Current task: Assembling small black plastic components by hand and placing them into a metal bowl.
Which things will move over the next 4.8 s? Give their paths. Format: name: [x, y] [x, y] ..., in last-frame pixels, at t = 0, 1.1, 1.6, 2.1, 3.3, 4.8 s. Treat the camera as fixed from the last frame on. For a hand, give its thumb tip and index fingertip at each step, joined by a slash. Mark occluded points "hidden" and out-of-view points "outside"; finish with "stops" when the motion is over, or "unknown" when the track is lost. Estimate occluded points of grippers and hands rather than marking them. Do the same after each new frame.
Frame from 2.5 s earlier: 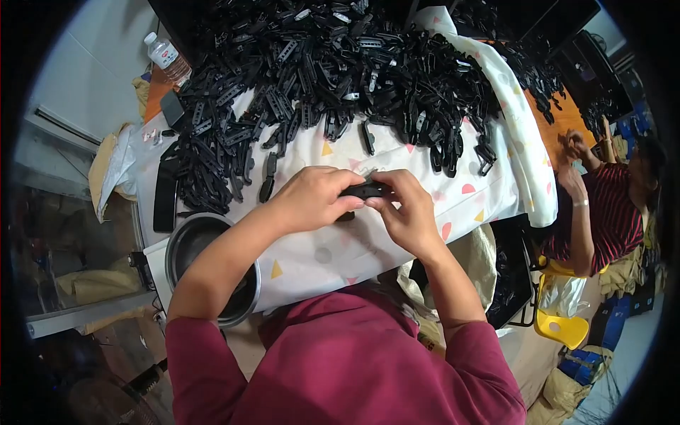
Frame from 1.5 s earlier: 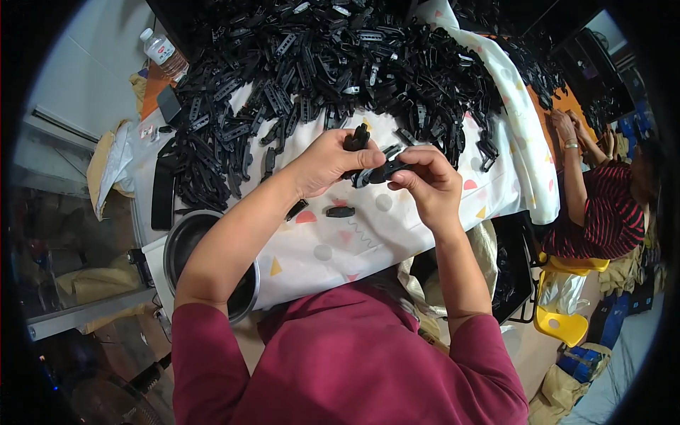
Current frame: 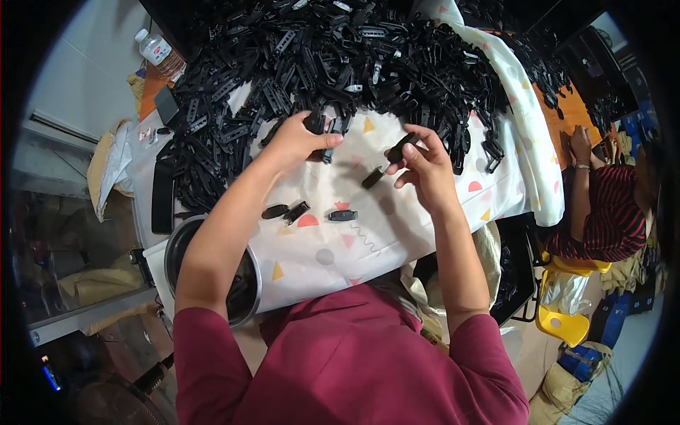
bunch of black plastic clips: [318, 133] [353, 184] [233, 276] hidden hidden hidden
small black clip piece: [402, 148] [374, 188] hidden hidden hidden hidden
bunch of black plastic clips: hidden hidden hidden [409, 139] [357, 191] [353, 174]
left hand: [342, 136]/[331, 129] [362, 209]/[351, 170] [228, 291]/[225, 259] [282, 153]/[268, 150] [346, 185]/[351, 182] [361, 193]/[359, 169]
right hand: [406, 143]/[403, 130] [374, 191]/[387, 165] [406, 132]/[418, 121] [413, 148]/[415, 134] [371, 202]/[369, 191] [374, 191]/[375, 183]

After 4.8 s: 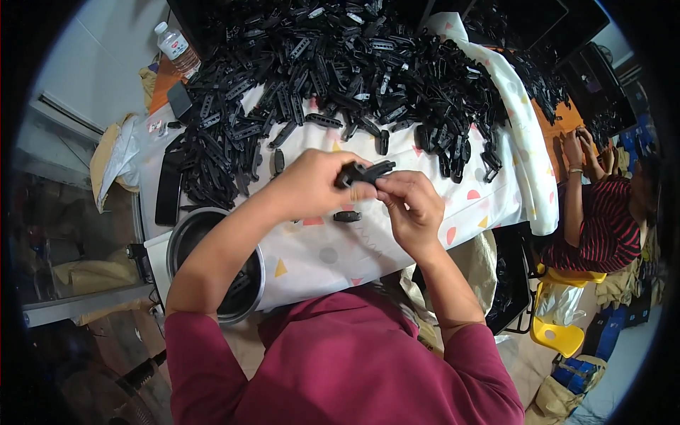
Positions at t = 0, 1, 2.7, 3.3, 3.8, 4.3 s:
bunch of black plastic clips: [361, 174] [325, 123] hidden hidden hidden hidden
bunch of black plastic clips: hidden hidden [373, 141] [350, 169] [351, 178] hidden
left hand: [368, 192]/[367, 171] [327, 143]/[326, 131] [293, 130]/[285, 125] [347, 182]/[352, 161] [345, 192]/[349, 170] [304, 120]/[314, 109]
right hand: [380, 192]/[382, 183] [399, 150]/[393, 139] [381, 143]/[381, 132] [368, 180]/[365, 168] [358, 190]/[365, 157] [404, 134]/[400, 119]

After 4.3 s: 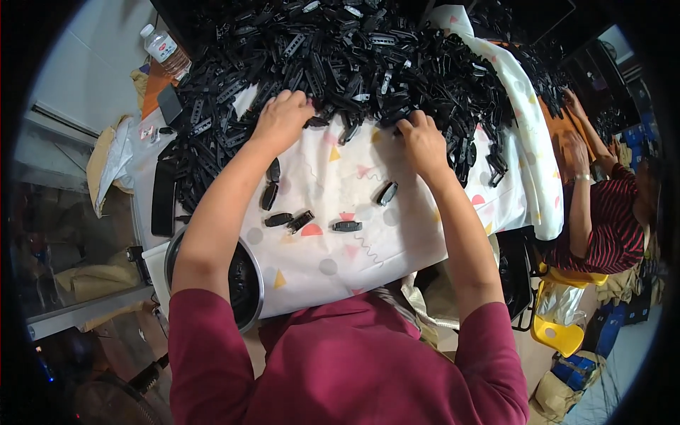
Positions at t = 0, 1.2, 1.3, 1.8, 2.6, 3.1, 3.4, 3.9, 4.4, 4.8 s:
black oval plastic clip: [274, 170] [274, 170] [274, 170] [287, 186] [290, 192] stops
bunch of black plastic clips: hidden [257, 120] [261, 120] [298, 146] [307, 158] [332, 176] [345, 188] [356, 195] [242, 271] hidden
small black clip piece: hidden hidden hidden hidden [391, 146] [360, 192] [364, 202] [375, 199] hidden hidden
left hand: [300, 122]/[310, 110] [262, 132]/[254, 119] [261, 131]/[253, 120] [296, 160]/[293, 144] [326, 154]/[328, 150] [348, 186]/[350, 170] [352, 211]/[350, 182] [357, 218]/[351, 185] [247, 285]/[244, 258] [253, 164]/[252, 153]
right hand: [406, 136]/[402, 119] [403, 148]/[407, 129] [410, 130]/[409, 116] [409, 128]/[405, 120] [403, 157]/[402, 138] [370, 198]/[365, 181] [374, 206]/[373, 194] [376, 196]/[380, 175] [390, 166]/[386, 142] [387, 154]/[382, 137]

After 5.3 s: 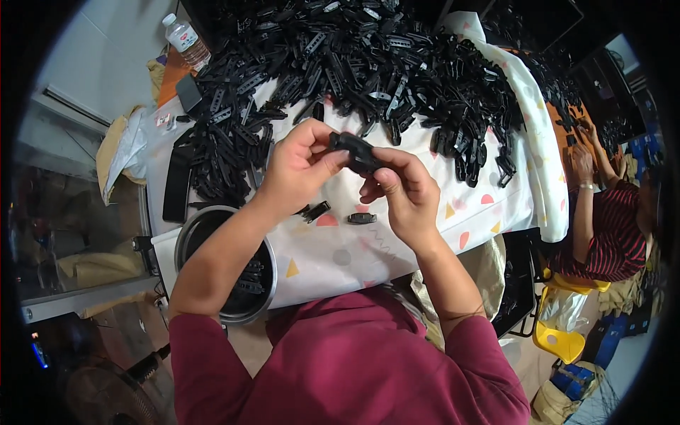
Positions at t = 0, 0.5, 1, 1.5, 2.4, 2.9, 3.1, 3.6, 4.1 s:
bunch of black plastic clips: [356, 153] [342, 180] [289, 103] [348, 144] [303, 140] [335, 139] [349, 149] [341, 149] hidden
small black clip piece: hidden hidden hidden hidden [399, 124] [398, 131] [397, 137] [393, 153] [415, 156]
left hand: [342, 155]/[340, 141] [346, 185]/[335, 170] [301, 100]/[294, 90] [349, 142]/[341, 132] [299, 127]/[300, 136] [335, 120]/[336, 126] [349, 129]/[359, 125] [351, 128]/[351, 121] [350, 100]/[356, 93]
right hand: [378, 172]/[372, 155] [361, 186]/[363, 166] [387, 138]/[399, 125] [378, 160]/[381, 141] [398, 140]/[400, 124] [394, 139]/[393, 120] [381, 141]/[376, 130] [378, 148]/[377, 137] [415, 160]/[410, 152]

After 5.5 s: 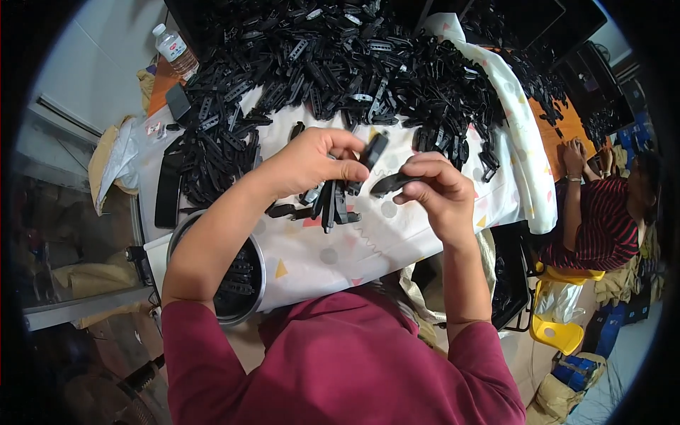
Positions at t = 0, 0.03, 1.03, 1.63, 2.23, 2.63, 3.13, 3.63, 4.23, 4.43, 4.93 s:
bunch of black plastic clips: [331, 200] [333, 200] [370, 190] [275, 243] [238, 256] [238, 256] hidden hidden hidden hidden hidden
small black clip piece: [391, 184] [387, 186] [379, 196] hidden hidden hidden hidden hidden hidden hidden hidden
bunch of black plastic clips: hidden hidden hidden hidden [386, 140] [343, 177] [327, 182] [311, 176] [285, 138] [303, 159] [303, 153]
small black clip piece: hidden hidden hidden hidden hidden hidden hidden hidden [355, 150] [338, 159] [332, 161]
left hand: [369, 177]/[371, 161] [369, 182]/[371, 166] [375, 212]/[371, 179] [267, 264]/[266, 236] [254, 161]/[246, 158] [263, 165]/[253, 160] [319, 182]/[329, 170] [310, 187]/[308, 170] [308, 148]/[303, 146] [327, 163]/[320, 149] [315, 155]/[311, 153]
right hand: [406, 186]/[404, 171] [401, 191]/[401, 176] [391, 201]/[399, 187] [368, 166]/[368, 144] [381, 146]/[380, 132] [356, 170]/[350, 161] [341, 189]/[338, 180] [340, 179]/[346, 141] [363, 156]/[356, 142] [349, 168]/[344, 154] [335, 166]/[338, 155]

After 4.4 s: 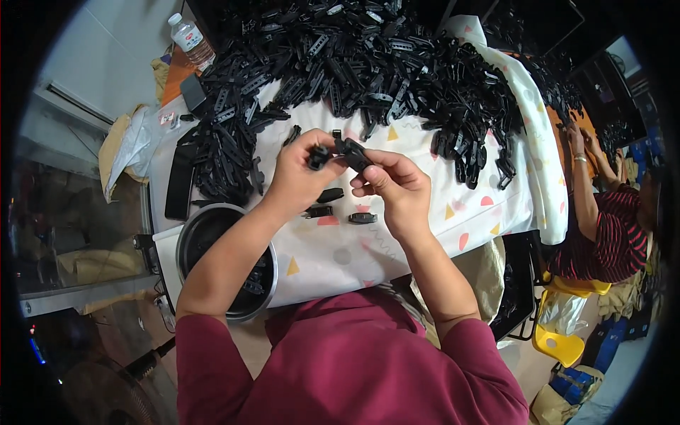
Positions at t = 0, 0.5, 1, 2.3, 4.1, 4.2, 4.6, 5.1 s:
black oval plastic clip: [362, 218] [362, 218] [362, 218] [362, 218] [362, 218] [362, 218] [358, 218] [400, 199]
black clip with metal insert: [319, 211] [319, 211] [319, 211] [319, 211] [319, 211] [319, 211] [331, 203] hidden
black oval plastic clip: [330, 195] [330, 195] [330, 195] [330, 195] [330, 195] [330, 195] [334, 197] [353, 152]
bunch of black plastic clips: [321, 157] [320, 151] [296, 138] [338, 169] hidden hidden hidden hidden
left hand: [345, 163]/[339, 148] [333, 154]/[329, 151] [295, 148]/[290, 138] [343, 184]/[343, 167] [286, 219]/[288, 181] [307, 228]/[318, 170] [326, 213]/[334, 189] [345, 166]/[344, 161]
right hand: [368, 169]/[363, 154] [352, 165]/[355, 154] [408, 122]/[400, 117] [362, 186]/[363, 174] [404, 167]/[400, 151] [432, 174]/[426, 164] [373, 218]/[364, 203] [393, 197]/[390, 198]

